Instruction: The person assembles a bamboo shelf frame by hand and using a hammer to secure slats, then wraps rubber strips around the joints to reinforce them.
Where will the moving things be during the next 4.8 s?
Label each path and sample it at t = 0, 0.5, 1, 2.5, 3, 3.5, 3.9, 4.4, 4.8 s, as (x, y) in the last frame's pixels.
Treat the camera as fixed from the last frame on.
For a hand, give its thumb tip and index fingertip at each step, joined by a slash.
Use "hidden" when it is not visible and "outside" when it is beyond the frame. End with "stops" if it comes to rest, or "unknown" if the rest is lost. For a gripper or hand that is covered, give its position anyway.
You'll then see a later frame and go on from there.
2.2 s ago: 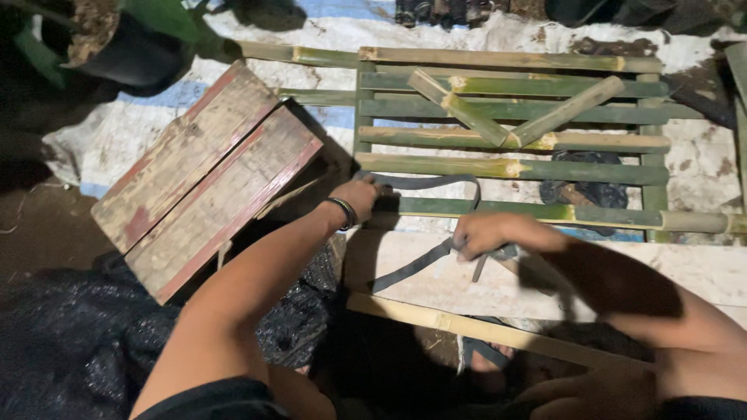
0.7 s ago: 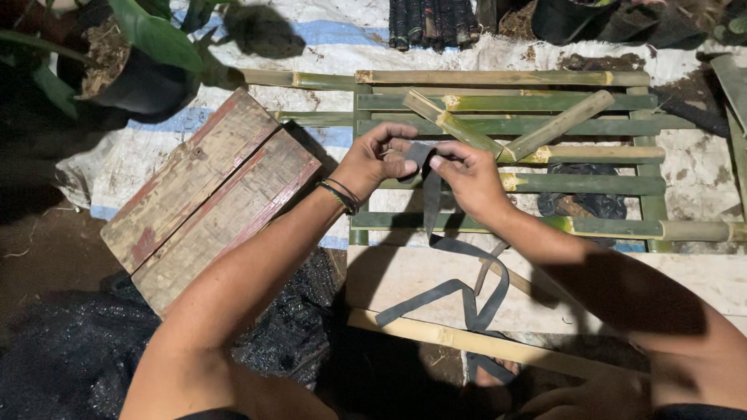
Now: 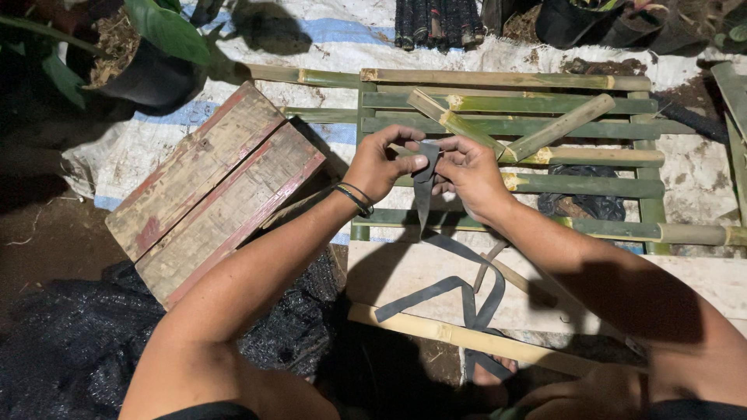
left hand: (425, 162)/(424, 137) (416, 163)/(409, 147) (416, 158)/(404, 151) (418, 174)/(408, 174) (417, 171)/(409, 145) (415, 165)/(412, 154) (419, 167)/(417, 157) (413, 165)/(419, 164) (413, 166)/(419, 157)
right hand: (435, 162)/(431, 149) (437, 166)/(432, 157) (427, 175)/(421, 165) (439, 163)/(437, 155) (432, 164)/(434, 155) (431, 165)/(431, 155) (425, 178)/(430, 153) stops

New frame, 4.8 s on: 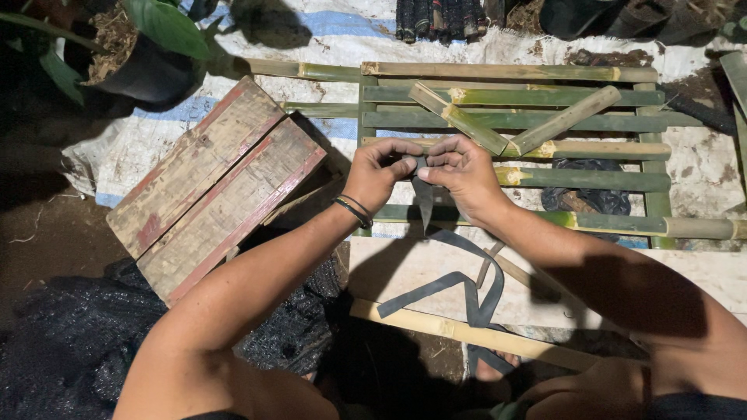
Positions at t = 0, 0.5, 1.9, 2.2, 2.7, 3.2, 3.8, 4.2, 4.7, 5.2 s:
long dark rubber strip: (474, 249) (476, 246) (474, 251) (475, 250) (472, 255) (478, 255) (405, 228) (410, 222) (415, 212) (400, 217)
wooden-handled hammer: (514, 271) (514, 271) (514, 271) (514, 271) (514, 271) (514, 271) (507, 297) (585, 295) (670, 293) (643, 276)
left hand: (413, 162)/(419, 153) (411, 167)/(411, 147) (411, 174)/(415, 158) (413, 171)/(417, 159) (416, 160)/(421, 167) (394, 162)/(398, 157) (373, 114)/(375, 110) (442, 144)/(444, 140) (449, 147)/(455, 133) (447, 162)/(455, 159)
right hand: (424, 174)/(434, 152) (423, 175)/(432, 162) (429, 170)/(436, 158) (426, 172)/(426, 154) (425, 173)/(418, 156) (481, 188)/(473, 173) (531, 323)/(542, 300) (581, 301)/(599, 291) (654, 293)/(671, 297) (646, 283)/(652, 289)

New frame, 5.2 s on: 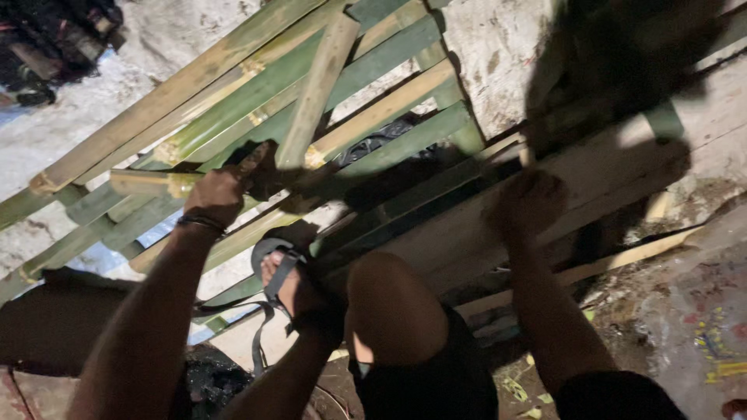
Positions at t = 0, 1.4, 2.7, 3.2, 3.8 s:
long dark rubber strip: (237, 307) (212, 281) (231, 293) (236, 306) (227, 314)
wooden-handled hammer: (525, 155) (543, 169) (553, 195) (550, 181) (547, 169)
black plastic bag: (403, 152) (395, 168) (447, 206) (534, 83) (481, 24)
left hand: (239, 184)/(248, 166) (378, 222)/(378, 218) (395, 230)/(389, 218) (303, 172)/(293, 152) (215, 234)/(208, 223)
right hand: (527, 177)/(535, 177) (532, 193)/(561, 186) (482, 205)/(488, 210) (600, 63)/(601, 45) (527, 197)/(558, 187)

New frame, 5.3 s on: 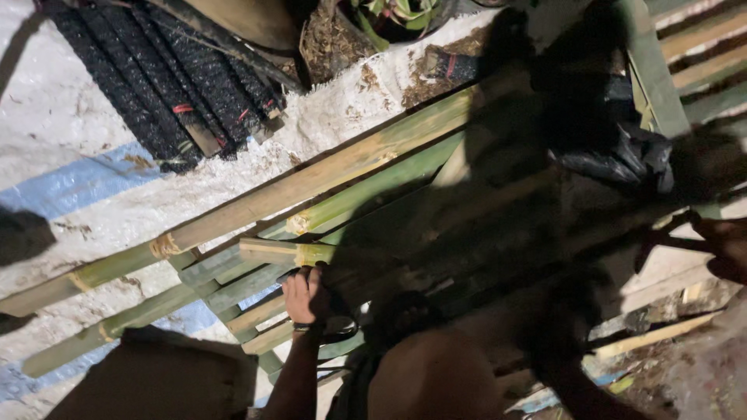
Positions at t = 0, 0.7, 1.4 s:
long dark rubber strip: (336, 336) (318, 377) (319, 391)
wooden-handled hammer: (677, 243) (427, 152) (516, 155)
left hand: (318, 283)/(315, 267) (285, 300)/(275, 277) (305, 299)/(302, 296)
right hand: (608, 239)/(613, 232) (445, 162)/(453, 144) (511, 176)/(518, 167)

